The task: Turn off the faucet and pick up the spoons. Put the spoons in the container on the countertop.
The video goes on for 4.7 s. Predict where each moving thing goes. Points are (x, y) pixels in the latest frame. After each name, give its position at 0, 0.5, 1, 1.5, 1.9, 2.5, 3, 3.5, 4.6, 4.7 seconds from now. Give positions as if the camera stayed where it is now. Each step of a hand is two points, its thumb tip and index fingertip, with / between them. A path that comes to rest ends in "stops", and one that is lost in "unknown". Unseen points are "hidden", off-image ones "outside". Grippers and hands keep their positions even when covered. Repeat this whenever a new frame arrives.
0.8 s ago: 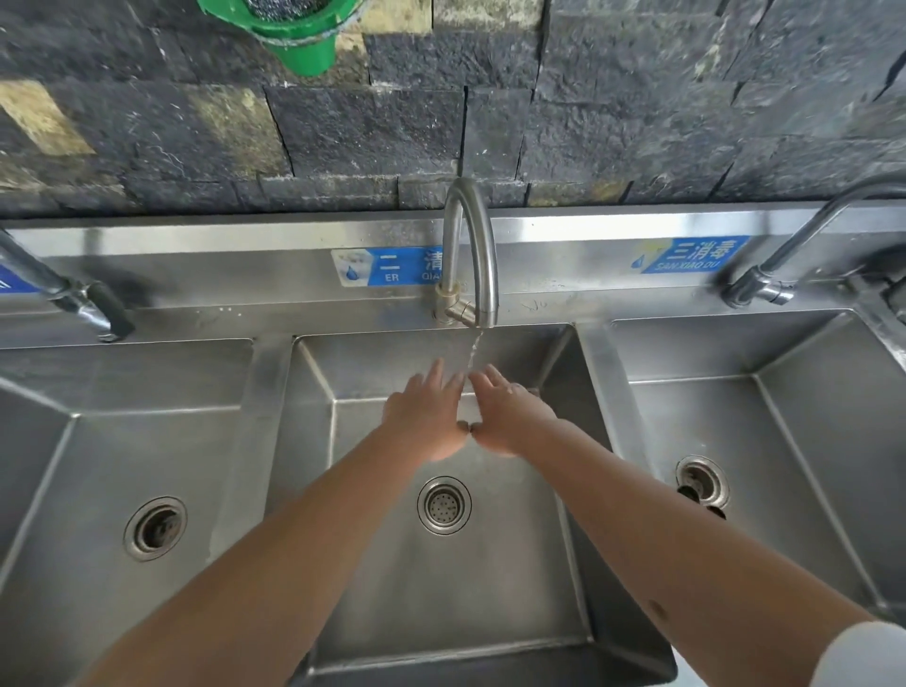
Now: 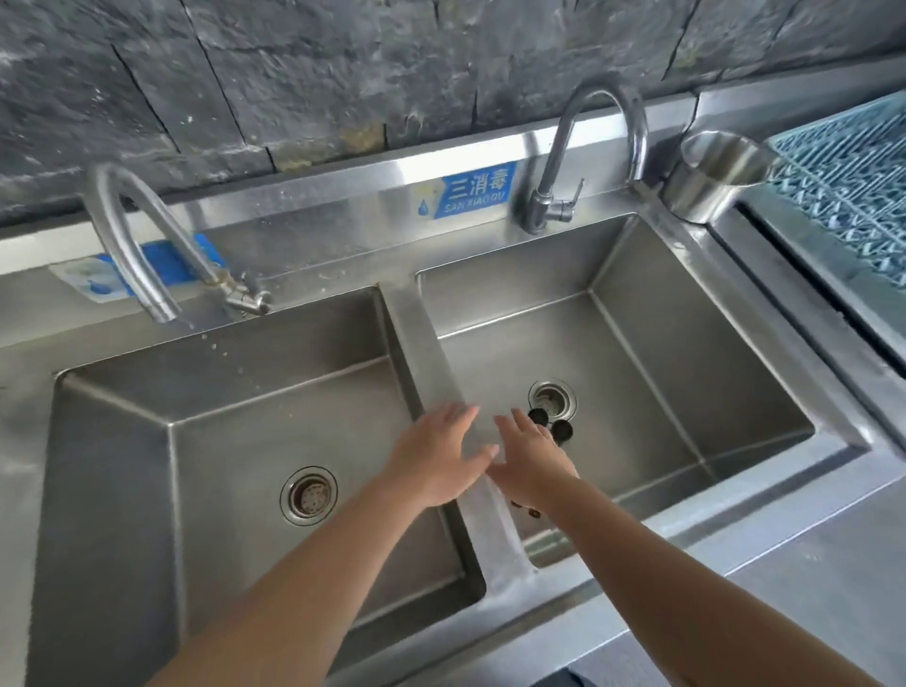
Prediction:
dark brown long-handled spoon: (535, 425) (535, 425) (529, 452) (546, 458) (544, 463) (541, 401) (548, 411) (552, 423) outside outside
dark brown long-handled spoon: (558, 439) (558, 439) (550, 461) (557, 452) (568, 465) (593, 404) (592, 408) (595, 439) outside outside
left hand: (496, 443)/(475, 401) (568, 432)/(546, 424) (534, 448)/(528, 443) (542, 443)/(541, 439) (548, 452)/(538, 447) (548, 387)/(557, 386) (551, 384)/(553, 383) (553, 408)/(552, 407) outside outside
right hand: (487, 454)/(497, 417) (568, 442)/(570, 449) (551, 456)/(551, 458) (559, 445)/(554, 444) (574, 457)/(566, 456) (590, 390)/(583, 399) (590, 387)/(588, 396) (594, 425)/(593, 424) outside outside

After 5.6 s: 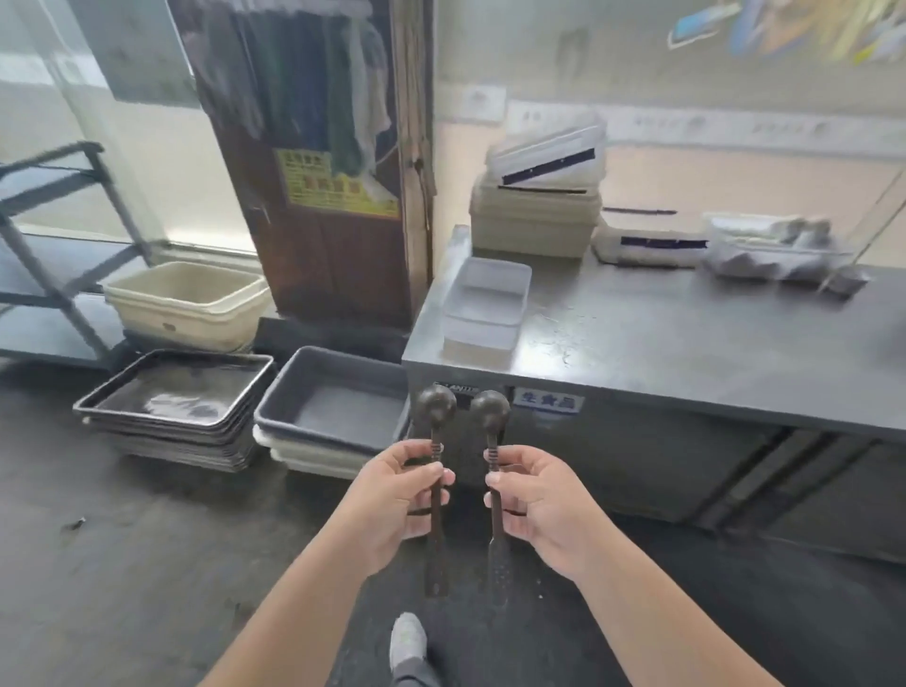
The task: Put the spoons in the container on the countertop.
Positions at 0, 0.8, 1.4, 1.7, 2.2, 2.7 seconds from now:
dark brown long-handled spoon: (436, 489) (459, 300) (477, 293) (475, 307) stops
dark brown long-handled spoon: (495, 493) (494, 312) (498, 296) (494, 307) stops
left hand: (440, 468)/(442, 450) (461, 290)/(464, 287) (475, 290)/(483, 285) (475, 300)/(480, 301) (471, 307)/(475, 303) (460, 314)/(471, 311)
right hand: (485, 479)/(481, 460) (493, 303)/(493, 299) (501, 295)/(494, 289) (499, 302)/(495, 301) (495, 310)/(497, 309) (491, 320)/(488, 320)

